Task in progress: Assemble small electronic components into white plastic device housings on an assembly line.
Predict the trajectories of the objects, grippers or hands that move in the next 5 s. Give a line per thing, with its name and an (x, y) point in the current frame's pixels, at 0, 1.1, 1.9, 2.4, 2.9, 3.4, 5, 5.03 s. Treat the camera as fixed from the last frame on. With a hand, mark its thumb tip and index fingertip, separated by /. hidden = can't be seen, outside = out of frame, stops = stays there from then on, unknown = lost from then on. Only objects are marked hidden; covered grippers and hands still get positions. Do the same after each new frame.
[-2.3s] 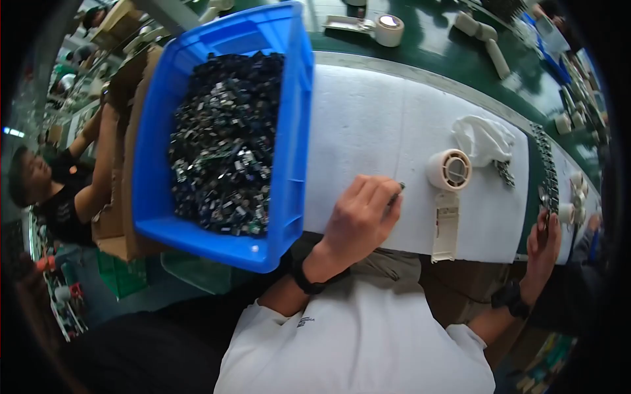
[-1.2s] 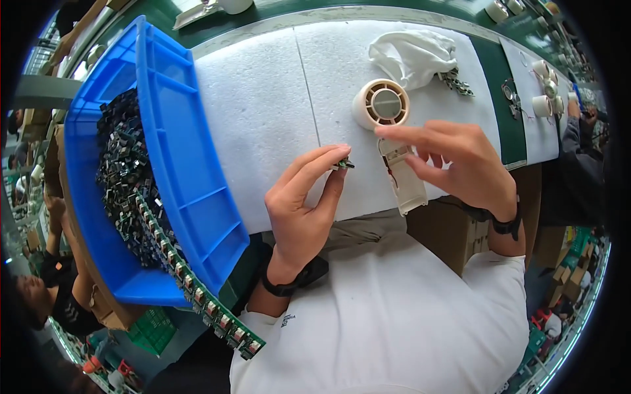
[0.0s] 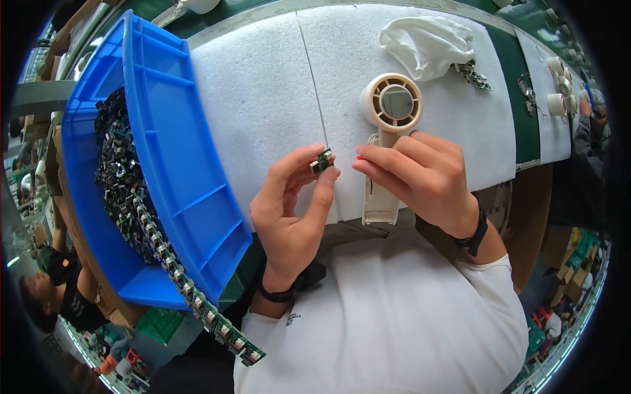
white handheld fan housing: (387, 133) (386, 136) (385, 139) (383, 134) (383, 132) (383, 128) outside outside
small green circuit board: (322, 162) (361, 158) (354, 149) (356, 150) (358, 155) (357, 153) hidden hidden
white glove: (427, 44) (427, 44) (427, 44) (427, 44) (427, 44) (427, 44) (446, 27) (459, 19)
left hand: (328, 175)/(316, 145) (351, 169)/(353, 148) (350, 166)/(347, 140) (348, 167)/(348, 141) (348, 170)/(350, 145) (346, 173)/(348, 151) (333, 173)/(339, 156) (332, 174)/(339, 157)
right hand: (369, 164)/(370, 152) (377, 168)/(368, 158) (385, 193)/(365, 186) (384, 150)/(378, 138) (380, 158)/(375, 150) (373, 156)/(371, 148) (434, 41)/(417, 9) (452, 33)/(435, 2)

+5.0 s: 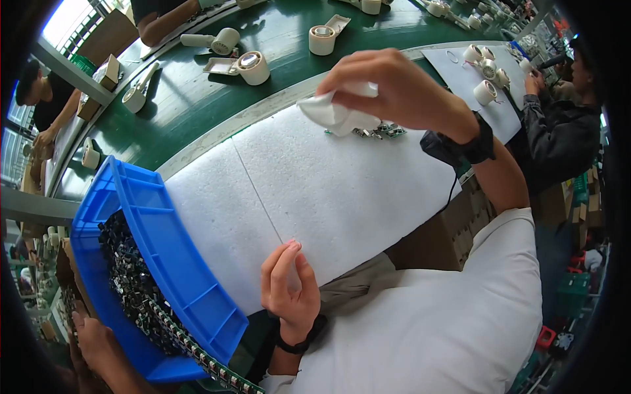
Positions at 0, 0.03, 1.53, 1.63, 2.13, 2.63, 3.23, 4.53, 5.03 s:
white glove: (340, 110) (344, 102) (432, 111) stops
white handheld fan housing: (326, 35) (326, 35) (326, 35) (326, 35) (271, 59) (306, 210) (310, 206) (320, 215) (316, 222)
small green circuit board: hidden hidden (280, 249) (284, 247) (300, 251) (314, 255) (317, 273) (290, 254) (301, 254)
left hand: (295, 256)/(294, 243) (295, 256)/(294, 244) (281, 252)/(271, 231) (283, 251)/(273, 231) (298, 258)/(287, 249) (318, 259)/(305, 249) (326, 275)/(316, 265) (290, 260)/(278, 247) (311, 250)/(300, 239)
right hand: (340, 122)/(320, 100) (349, 110)/(330, 88) (299, 206)/(279, 178) (288, 124)/(273, 88) (290, 82)/(273, 61) (347, 209)/(325, 212) (327, 232)/(309, 229) (331, 245)/(312, 234) (328, 245)/(308, 237)

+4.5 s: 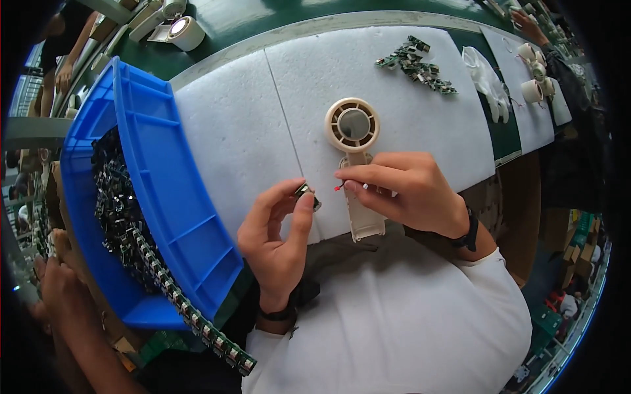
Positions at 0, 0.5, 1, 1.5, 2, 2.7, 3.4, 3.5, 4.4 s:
white handheld fan housing: (358, 153) (350, 163) (349, 162) (344, 157) (340, 174) (335, 170) (338, 173) (340, 173) (356, 167)
small green circuit board: (307, 195) (320, 197) (319, 187) (332, 185) (340, 181) (315, 177) (322, 182) (324, 182) (330, 183)
left hand: (306, 201)/(294, 184) (332, 195)/(322, 179) (322, 197)/(315, 165) (319, 196)/(321, 175) (330, 199)/(330, 180) (313, 192)/(307, 167) (318, 193)/(314, 166) (320, 191)/(318, 166) (322, 198)/(322, 174)
right hand: (355, 194)/(338, 176) (351, 192)/(332, 179) (346, 187)/(338, 179) (350, 188)/(342, 181) (350, 187)/(346, 183) (342, 205)/(327, 196) (353, 180)/(349, 179) (353, 176)/(350, 177) (349, 187)/(349, 180)

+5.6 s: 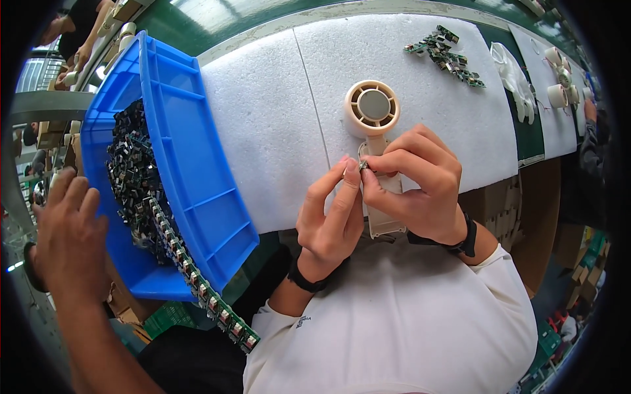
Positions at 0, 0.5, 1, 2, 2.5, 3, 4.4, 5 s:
white handheld fan housing: (376, 140) (401, 141) outside stops
white handheld fan housing: hidden outside outside (407, 96) (397, 90) (401, 92) (389, 120) (387, 126)
small green circuit board: hidden hidden hidden (245, 163) (337, 137) (365, 159) (356, 154) (361, 157)
left hand: (349, 177)/(353, 160) (347, 184)/(345, 163) (451, 114)/(431, 59) (276, 165)/(263, 134) (321, 155)/(331, 129) (371, 176)/(372, 163) (349, 169)/(346, 138) (353, 173)/(353, 149)
right hand: (371, 170)/(369, 161) (371, 140)/(340, 95) outside (435, 78)/(415, 65) (398, 130)/(392, 109) (384, 129)/(374, 115) (376, 159)/(375, 149) (376, 165)/(374, 156)

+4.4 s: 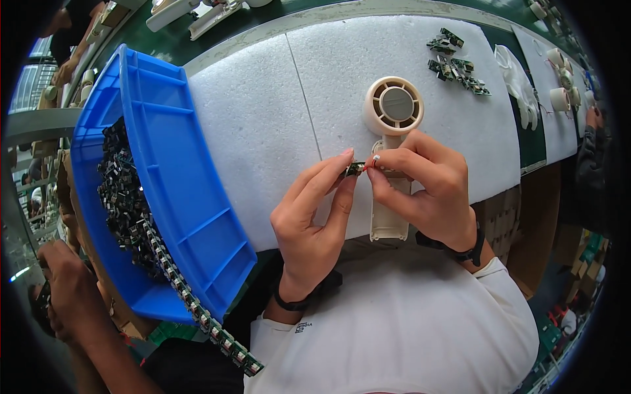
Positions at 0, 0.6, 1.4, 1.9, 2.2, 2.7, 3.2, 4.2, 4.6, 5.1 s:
white handheld fan housing: (392, 138) (390, 146) (386, 148) (385, 154) (387, 151) (391, 152) (388, 151) (380, 160) outside outside
small green circuit board: (355, 168) (360, 173) (360, 168) (364, 169) (367, 171) (372, 177) (370, 179) (352, 178) outside hidden
left hand: (347, 184)/(345, 152) (352, 188)/(353, 165) (356, 187)/(348, 159) (357, 189)/(354, 160) (359, 190)/(359, 161) (359, 195)/(366, 169) (361, 192)/(362, 171) (345, 192)/(346, 175) (401, 162)/(380, 116) (452, 110)/(446, 69)
right hand: (376, 173)/(376, 163) (377, 180)/(375, 172) (387, 182)/(377, 165) (379, 207)/(378, 196) (385, 178)/(389, 168) (389, 181)/(393, 170) (384, 185)/(377, 173) (386, 139)/(367, 100) outside outside

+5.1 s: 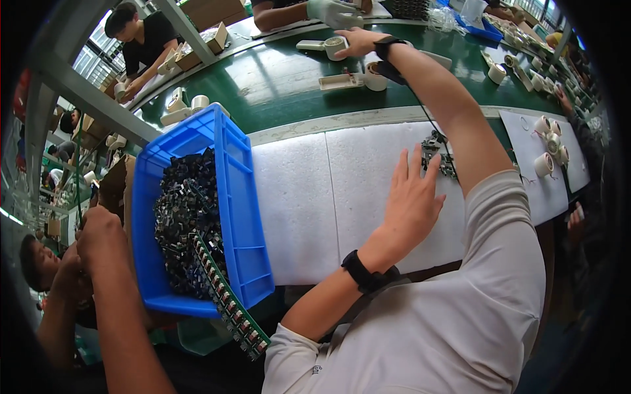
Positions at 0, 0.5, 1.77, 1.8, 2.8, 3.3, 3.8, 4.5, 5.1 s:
white handheld fan housing: (328, 46) (319, 57) (391, 209) (391, 209) (390, 213) (388, 216) (390, 222) (386, 218) (386, 218)
small green circuit board: hidden hidden (347, 234) (348, 235) (353, 226) (367, 230) (374, 245) (371, 233) (369, 235)
left hand: (437, 192)/(433, 162) (429, 186)/(429, 178) (344, 240)/(344, 222) (345, 241)/(346, 223) (356, 237)/(354, 219) (359, 240)/(363, 219) (362, 258)/(373, 237) (362, 245)/(368, 224) (361, 246)/(365, 225)
right hand: (338, 56)/(337, 33) (325, 70)/(324, 44) (388, 233)/(379, 208) (387, 238)/(377, 214) (378, 233)/(375, 223) (378, 233)/(377, 227) (381, 251)/(383, 239) (382, 256)/(379, 246) (383, 237)/(385, 231)

